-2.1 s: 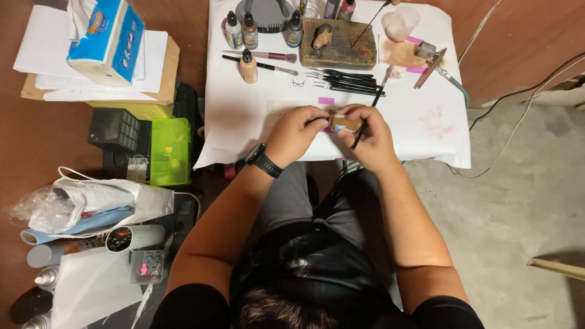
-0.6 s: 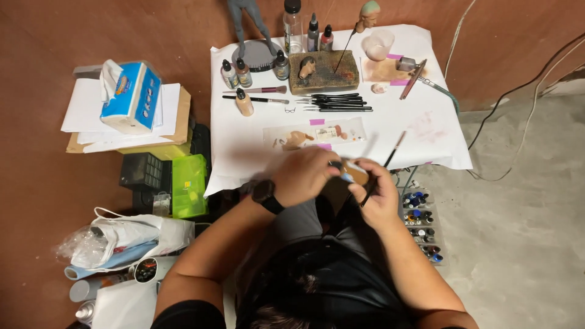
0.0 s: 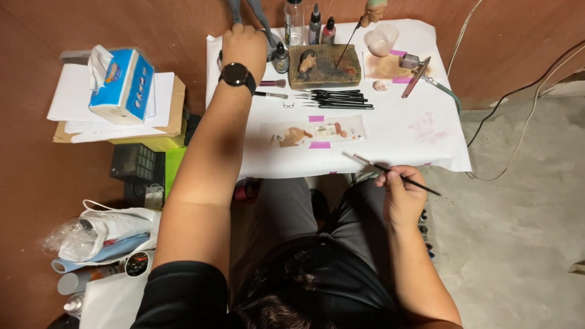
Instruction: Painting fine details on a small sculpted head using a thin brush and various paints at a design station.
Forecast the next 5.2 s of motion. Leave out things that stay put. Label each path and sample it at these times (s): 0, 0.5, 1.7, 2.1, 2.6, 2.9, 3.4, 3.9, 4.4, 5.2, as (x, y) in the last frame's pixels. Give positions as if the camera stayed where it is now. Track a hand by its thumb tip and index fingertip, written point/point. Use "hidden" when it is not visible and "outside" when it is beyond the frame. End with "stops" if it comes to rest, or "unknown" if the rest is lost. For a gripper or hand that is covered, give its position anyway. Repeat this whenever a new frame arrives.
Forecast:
brown paint dropper bottle: (294, 104) (257, 67) stops
long black-handled paintbrush: (396, 174) (390, 165) (333, 117) (337, 118) (336, 117) (338, 116) (331, 117) (338, 120) stops
left hand: (251, 46)/(258, 45) (284, 91)/(287, 87) (295, 142)/(291, 132) stops
right hand: (391, 171)/(393, 172) (385, 161)/(385, 160) (322, 118)/(321, 124) (325, 120)/(325, 124) (325, 120)/(325, 126) (324, 120)/(323, 123) (322, 119)/(321, 124) (325, 123)/(324, 127) (327, 121)/(323, 126) (328, 127)/(322, 131)

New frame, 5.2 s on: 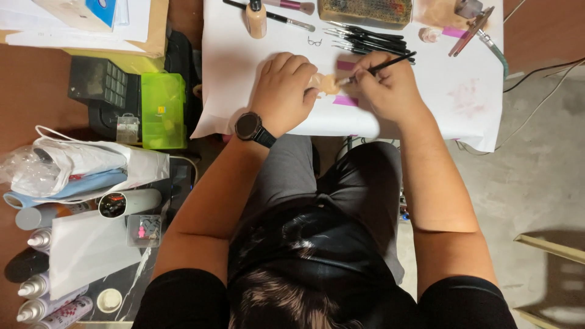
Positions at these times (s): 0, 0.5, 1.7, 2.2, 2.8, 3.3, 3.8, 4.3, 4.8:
long black-handled paintbrush: (375, 69) (381, 66) (384, 91) (384, 92) (391, 57) (392, 58) (510, 76) (502, 68) (476, 67)
left hand: (313, 91)/(313, 77) (313, 91)/(313, 77) (310, 89)/(312, 75) (312, 90)/(312, 75) (312, 89)/(313, 75) (311, 89)/(313, 75) (311, 78)/(311, 81) (301, 80)/(308, 79) (302, 80)/(310, 79)
right hand: (359, 77)/(351, 81) (366, 67)/(362, 76) (370, 90)/(364, 92) (370, 90)/(364, 91) (376, 53)/(378, 65) (380, 54)/(381, 66) (501, 67)/(498, 69) (489, 71)/(489, 69) (472, 66)/(465, 70)

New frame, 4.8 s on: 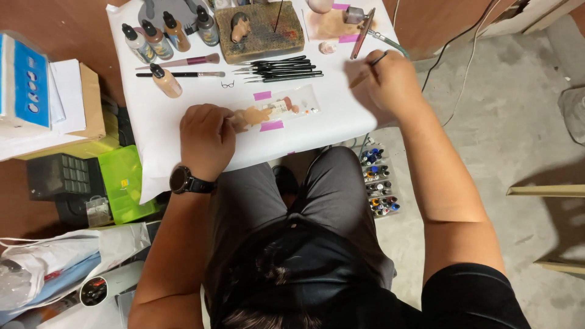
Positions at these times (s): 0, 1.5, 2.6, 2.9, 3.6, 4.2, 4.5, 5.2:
long black-handled paintbrush: (373, 63) (381, 75) (390, 86) (387, 86) (382, 85) (382, 83) (382, 90) (408, 111)
small sculpted head with gray-green hair on a stick: hidden hidden (316, 128) (318, 136) (307, 135) stops
left hand: (221, 122)/(229, 120) outside (301, 161)/(315, 156) (297, 156)/(312, 154) (288, 154)/(302, 160) stops
right hand: (369, 64)/(366, 69) (371, 80)/(369, 81) (379, 88)/(376, 97) (374, 88)/(373, 96) (370, 88)/(369, 95) (371, 82)/(370, 92) (369, 90)/(370, 101) (398, 107)/(392, 111)

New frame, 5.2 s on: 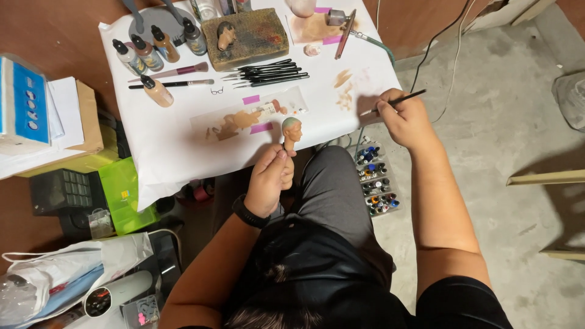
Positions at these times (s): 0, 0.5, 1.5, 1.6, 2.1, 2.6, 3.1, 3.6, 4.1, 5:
long black-handled paintbrush: (393, 101) (406, 104) (395, 160) (394, 157) (402, 86) (399, 88) (409, 100) (393, 191) (371, 199) (369, 183)
small sculpted head with gray-green hair on a stick: (292, 131) (292, 131) (298, 140) (298, 141) (290, 141) (296, 143) (291, 140) (295, 148) stops
left hand: (282, 150)/(295, 155) (286, 150)/(297, 156) (292, 155)/(302, 166) (292, 157)/(303, 166) (283, 154)/(293, 165) (286, 155)/(296, 165) (283, 156)/(292, 167) (289, 163)/(298, 173) (292, 164)/(302, 174) (290, 161)/(301, 170)
right hand: (383, 98)/(377, 103) (397, 102)/(388, 104) (391, 164)/(383, 151) (392, 160)/(383, 150) (396, 83)/(389, 90) (387, 85)/(387, 90) (399, 96)/(397, 96) (375, 192)/(369, 182) (350, 194)/(347, 187) (354, 177)/(353, 171)

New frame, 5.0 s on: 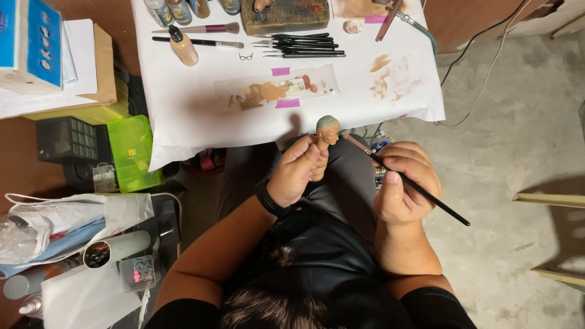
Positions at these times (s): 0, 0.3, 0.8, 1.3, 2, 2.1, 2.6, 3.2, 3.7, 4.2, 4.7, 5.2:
long black-handled paintbrush: (406, 180) (405, 177) (406, 175) (401, 177) (375, 188) (373, 185) (374, 184) (376, 182) (411, 170) (395, 95) (421, 140) (412, 144)
right hand: (392, 171)/(388, 165) (391, 169)/(388, 163) (386, 166)/(383, 159) (386, 169)/(382, 161) (355, 183)/(354, 170) (356, 179)/(354, 168) (356, 177)/(355, 167) (361, 175)/(358, 165) (399, 162)/(392, 155) (383, 90)/(380, 97) (404, 132)/(393, 128) (387, 136)/(380, 133)

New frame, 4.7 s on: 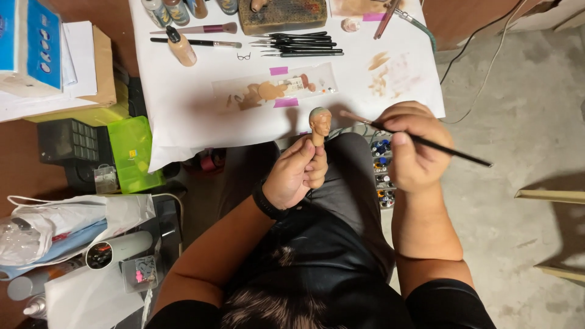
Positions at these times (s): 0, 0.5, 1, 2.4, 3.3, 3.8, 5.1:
long black-handled paintbrush: (415, 138) (406, 143) (395, 143) (400, 147) (393, 154) (423, 149) (368, 175)
right hand: (398, 130)/(388, 127) (381, 135)/(375, 132) (375, 135)/(368, 132) (380, 140)/(372, 135) (374, 145)/(366, 140) (404, 143)/(394, 139) (350, 166)/(345, 155)

